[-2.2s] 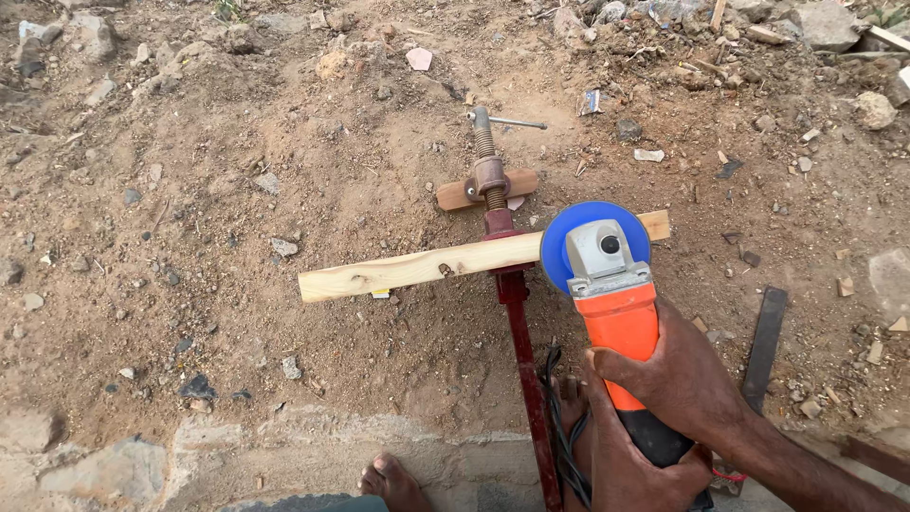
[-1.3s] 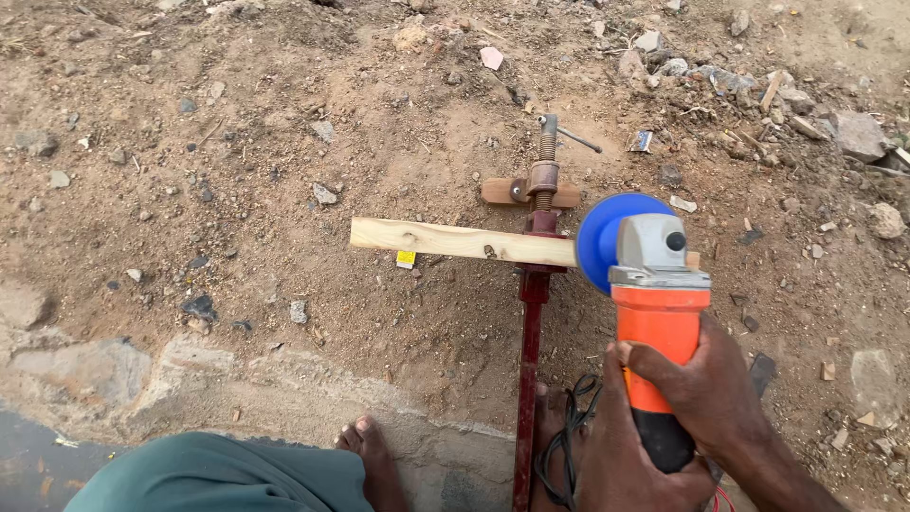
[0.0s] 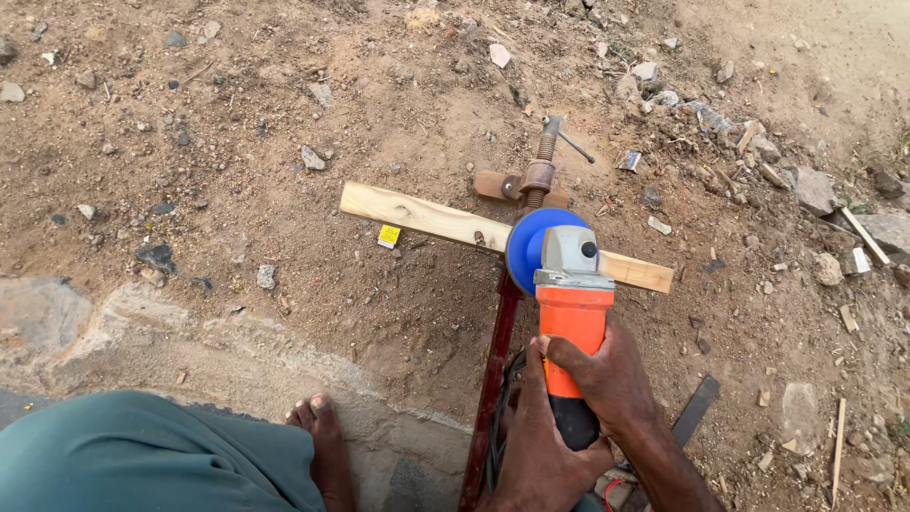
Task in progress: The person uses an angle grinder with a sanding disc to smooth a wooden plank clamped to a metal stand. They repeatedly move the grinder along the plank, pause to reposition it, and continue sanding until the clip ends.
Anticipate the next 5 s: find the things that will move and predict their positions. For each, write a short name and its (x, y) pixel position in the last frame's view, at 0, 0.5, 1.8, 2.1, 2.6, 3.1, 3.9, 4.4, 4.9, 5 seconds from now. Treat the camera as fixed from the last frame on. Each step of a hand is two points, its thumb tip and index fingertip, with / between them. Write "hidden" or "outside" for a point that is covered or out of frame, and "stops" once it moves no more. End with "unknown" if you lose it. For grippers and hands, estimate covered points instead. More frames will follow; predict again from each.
orange angle grinder with blue sanding disc: (573, 310) (618, 317) (734, 356) (724, 356) (757, 341) (756, 346) (769, 355) (764, 343) (815, 362) (829, 365)
left hand: (610, 442)/(528, 342) (659, 439)/(572, 346) (721, 488)/(658, 372) (757, 477)/(673, 371) (806, 448)/(718, 357) (818, 455)/(746, 370) (828, 466)/(740, 372) (815, 456)/(717, 359) (888, 467)/(797, 380) (896, 470)/(812, 380)
right hand: (547, 342)/(561, 321) (589, 346)/(606, 333) (714, 384)/(717, 356) (703, 375)/(697, 356) (735, 364)/(727, 347) (735, 371)/(733, 346) (749, 373)/(743, 354) (756, 365)/(748, 346) (790, 375)/(782, 365) (801, 376)/(794, 368)

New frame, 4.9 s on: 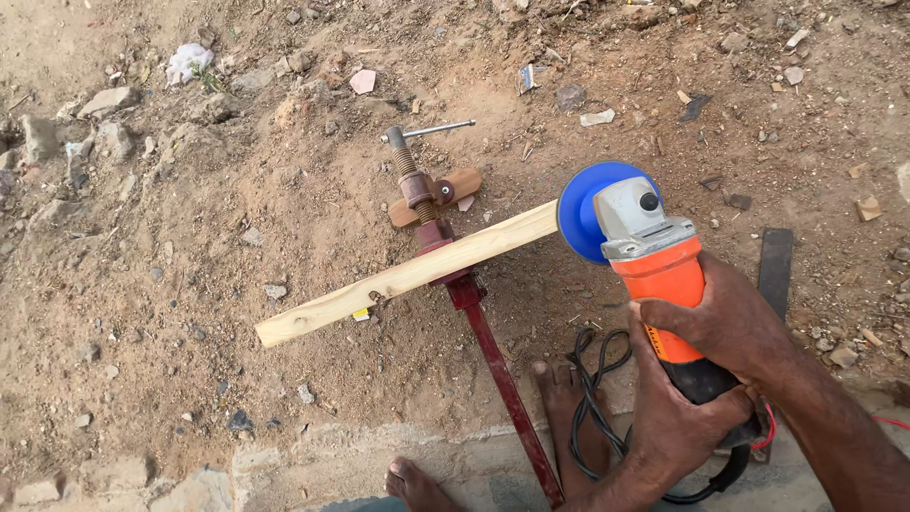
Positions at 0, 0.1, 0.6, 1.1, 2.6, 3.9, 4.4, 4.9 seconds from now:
orange angle grinder with blue sanding disc: (661, 274) (677, 271) (621, 296) (700, 270) (599, 314) (279, 422) (289, 428) (332, 414)
left hand: (753, 391)/(658, 304) (770, 387)/(668, 299) (725, 406)/(621, 327) (789, 393)/(673, 295) (682, 431)/(591, 339) outside/(297, 436) outside/(294, 443) outside/(338, 433)
right hand: (636, 308)/(652, 285) (648, 303)/(667, 280) (601, 334)/(614, 292) (665, 302)/(685, 274) (584, 351)/(600, 313) (259, 465)/(282, 424) (273, 468)/(299, 430) (319, 452)/(346, 407)

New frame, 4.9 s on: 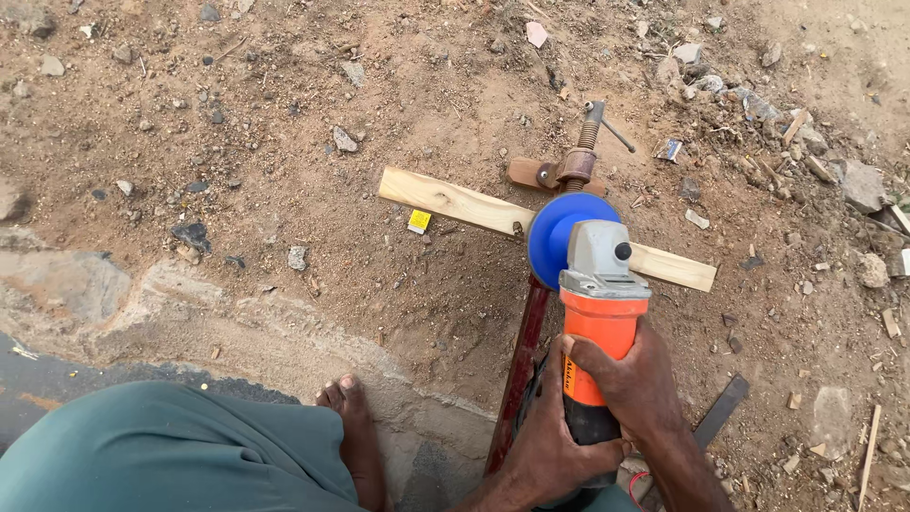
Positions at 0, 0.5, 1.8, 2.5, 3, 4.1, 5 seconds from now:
orange angle grinder with blue sanding disc: (600, 316) (553, 305) (633, 314) (747, 342) (898, 407) (569, 298) (698, 329)
left hand: (625, 446)/(561, 334) (595, 423)/(520, 323) (686, 435)/(609, 341) (801, 476)/(742, 379) outside/(864, 445) (632, 424)/(533, 325) (764, 457)/(664, 350)
right hand: (570, 343)/(591, 316) (527, 330)/(539, 300) (621, 339)/(624, 308) (718, 360)/(733, 348) (854, 424)/(867, 401) (561, 333)/(567, 292) (676, 353)/(684, 326)

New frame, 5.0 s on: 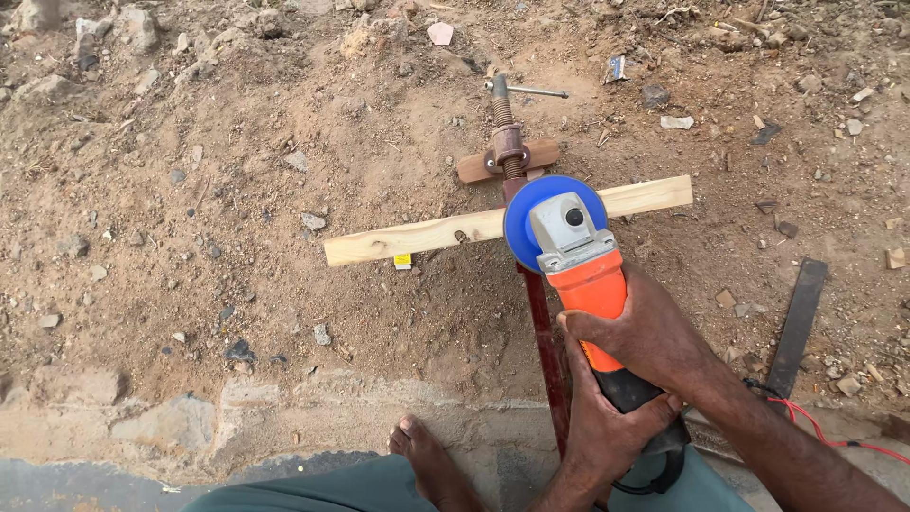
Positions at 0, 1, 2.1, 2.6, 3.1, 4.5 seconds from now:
orange angle grinder with blue sanding disc: (590, 287) (779, 280) outside hidden hidden outside
left hand: (677, 399)/(583, 315) (874, 452)/(785, 321) (451, 291)/(410, 240) (738, 330)/(746, 231) outside (611, 183)/(575, 137)
right hand: (568, 323)/(584, 287) (731, 312)/(776, 276) outside unknown

